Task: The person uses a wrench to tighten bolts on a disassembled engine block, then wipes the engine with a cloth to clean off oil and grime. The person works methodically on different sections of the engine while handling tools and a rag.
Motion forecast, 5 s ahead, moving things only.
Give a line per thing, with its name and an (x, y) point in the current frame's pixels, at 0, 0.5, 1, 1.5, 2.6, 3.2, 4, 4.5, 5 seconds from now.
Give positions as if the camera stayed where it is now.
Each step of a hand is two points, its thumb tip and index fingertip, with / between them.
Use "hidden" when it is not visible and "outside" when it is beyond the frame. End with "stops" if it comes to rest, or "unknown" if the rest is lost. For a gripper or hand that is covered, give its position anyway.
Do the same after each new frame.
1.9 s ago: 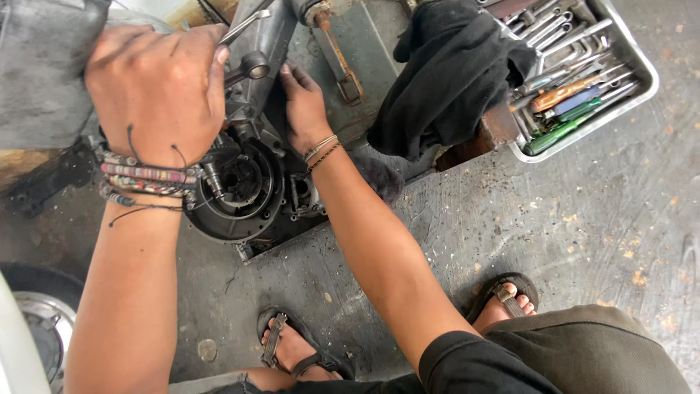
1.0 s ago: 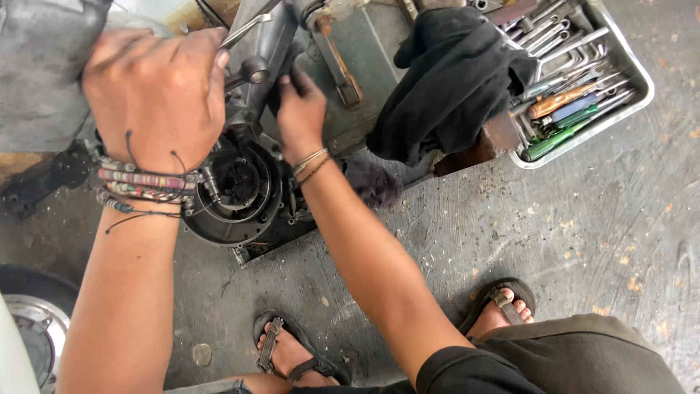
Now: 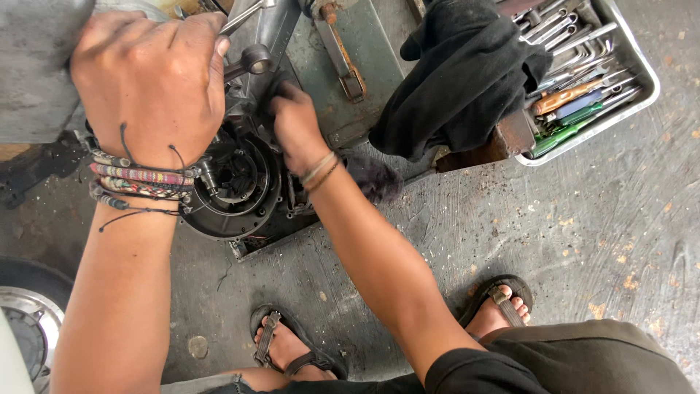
small dark wiping rag: (273, 96) (281, 106) (273, 105) (287, 82) (300, 48) (281, 89) (274, 117) (270, 103) (289, 106)
left hand: (217, 46)/(217, 38) (215, 48)/(217, 39) (215, 47)/(218, 41) (214, 45)/(219, 38) (218, 40)/(219, 38) (216, 44)/(218, 35) (218, 44)/(219, 42) (211, 43)/(211, 52) (211, 39)/(217, 42)
right hand: (270, 114)/(259, 99) (291, 129)/(279, 116) (271, 123)/(256, 110) (303, 99)/(295, 88) (300, 60)/(298, 8) (279, 119)/(289, 81) (271, 124)/(275, 111) (270, 101)/(270, 112) (305, 104)/(301, 100)

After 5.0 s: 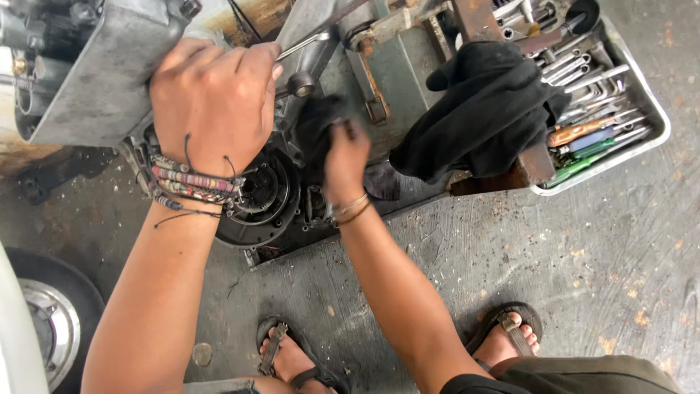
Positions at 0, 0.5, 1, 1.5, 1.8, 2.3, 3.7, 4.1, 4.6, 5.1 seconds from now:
small dark wiping rag: (319, 123) (312, 120) (310, 122) (307, 122) (311, 123) (307, 127) (329, 104) (316, 121) (316, 109) (313, 125)
left hand: (269, 62)/(273, 64) (264, 66)/(274, 63) (266, 68)/(272, 59) (267, 56)/(262, 76) (270, 58)/(268, 66) (262, 67)/(264, 65) (281, 69)/(273, 79) (273, 68)/(270, 66) (274, 70)/(274, 66) (272, 69)/(267, 76)
right hand: (334, 122)/(331, 119) (321, 124)/(319, 120) (303, 130)/(299, 129) (311, 120)/(307, 113) (307, 123)/(300, 119) (316, 119)/(314, 111) (337, 98)/(340, 85) (318, 117)/(320, 106) (313, 113)/(314, 102) (325, 114)/(327, 106)

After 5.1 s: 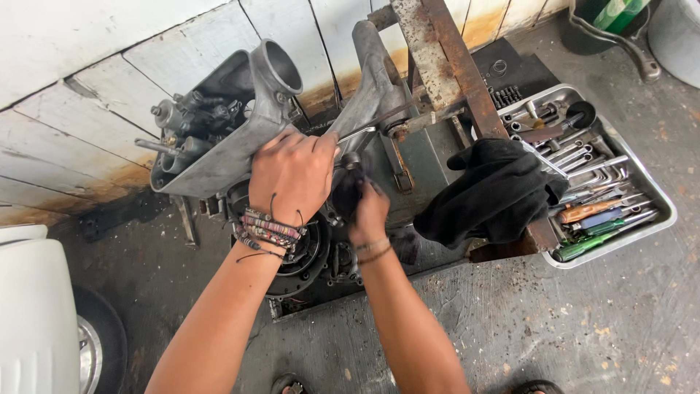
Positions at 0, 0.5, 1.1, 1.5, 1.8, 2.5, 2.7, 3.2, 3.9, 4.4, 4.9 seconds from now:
small dark wiping rag: (348, 190) (351, 183) (350, 181) (351, 185) (347, 188) (350, 179) (349, 179) (346, 184) (348, 180) (362, 177) (351, 179)
right hand: (359, 182)/(361, 176) (351, 163)/(355, 153) (357, 155)/(355, 149) (370, 165)/(365, 164) (355, 171)/(355, 157) (337, 196)/(334, 177) (339, 207)/(332, 185) (342, 204)/(333, 187) (337, 207)/(344, 168) (336, 212)/(354, 171) (332, 218)/(334, 181)

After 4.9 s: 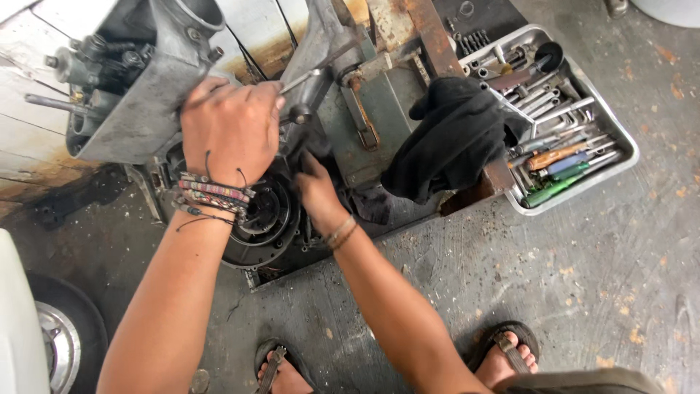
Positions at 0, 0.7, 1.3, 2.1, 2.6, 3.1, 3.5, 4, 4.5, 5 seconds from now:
small dark wiping rag: (310, 142) (303, 162) (310, 155) (312, 140) (322, 136) (326, 131) (321, 140) (317, 136) (328, 119) (321, 125)
right hand: (293, 185)/(292, 146) (291, 188)/(280, 161) (305, 186)/(304, 159) (301, 174)/(308, 140) (307, 152)/(322, 130) (314, 150)/(320, 129) (316, 160)/(308, 149) (311, 150)/(315, 131) (343, 127)/(332, 110) (321, 136)/(312, 116)

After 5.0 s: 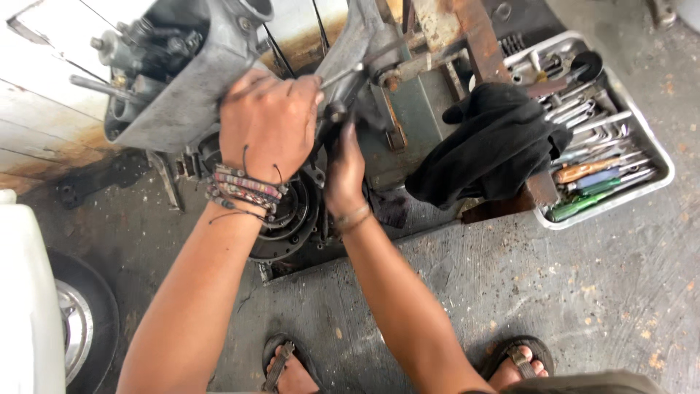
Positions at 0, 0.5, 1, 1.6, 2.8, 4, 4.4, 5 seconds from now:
small dark wiping rag: (350, 123) (347, 146) (334, 153) (337, 152) (333, 147) (333, 146) (341, 143) (342, 142)
right hand: (350, 134)/(341, 113) (344, 154)/(327, 136) (344, 155)/(322, 142) (366, 143)/(327, 131) (340, 156)/(326, 137) (335, 163)/(332, 144) (355, 150)/(348, 132) (345, 164)/(339, 140)

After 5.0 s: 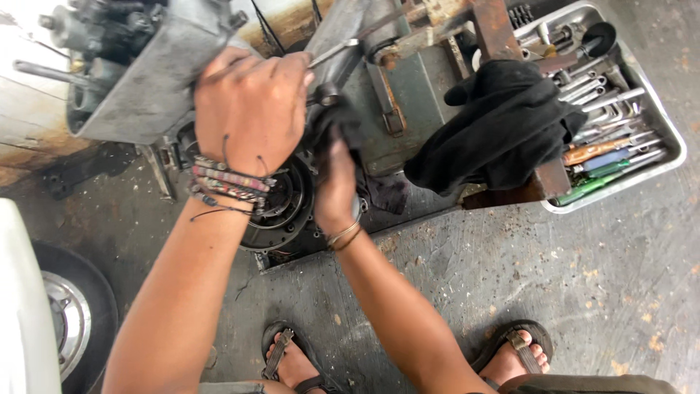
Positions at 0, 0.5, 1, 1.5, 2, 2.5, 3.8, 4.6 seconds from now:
small dark wiping rag: (336, 125) (326, 131) (328, 142) (326, 137) (322, 133) (325, 132) (330, 114) (323, 130)
left hand: (304, 78)/(305, 75) (300, 78)/(303, 79) (300, 75)/(302, 80) (298, 78)/(301, 80) (301, 80)/(302, 81) (299, 77)/(301, 79) (296, 80)/(296, 87) (296, 79)/(299, 86)
right hand: (338, 148)/(332, 123) (352, 139)/(324, 127) (337, 152)/(318, 142) (353, 142)/(315, 132) (366, 118)/(314, 107) (364, 140)/(324, 121) (346, 108)/(349, 83) (328, 137)/(323, 113)

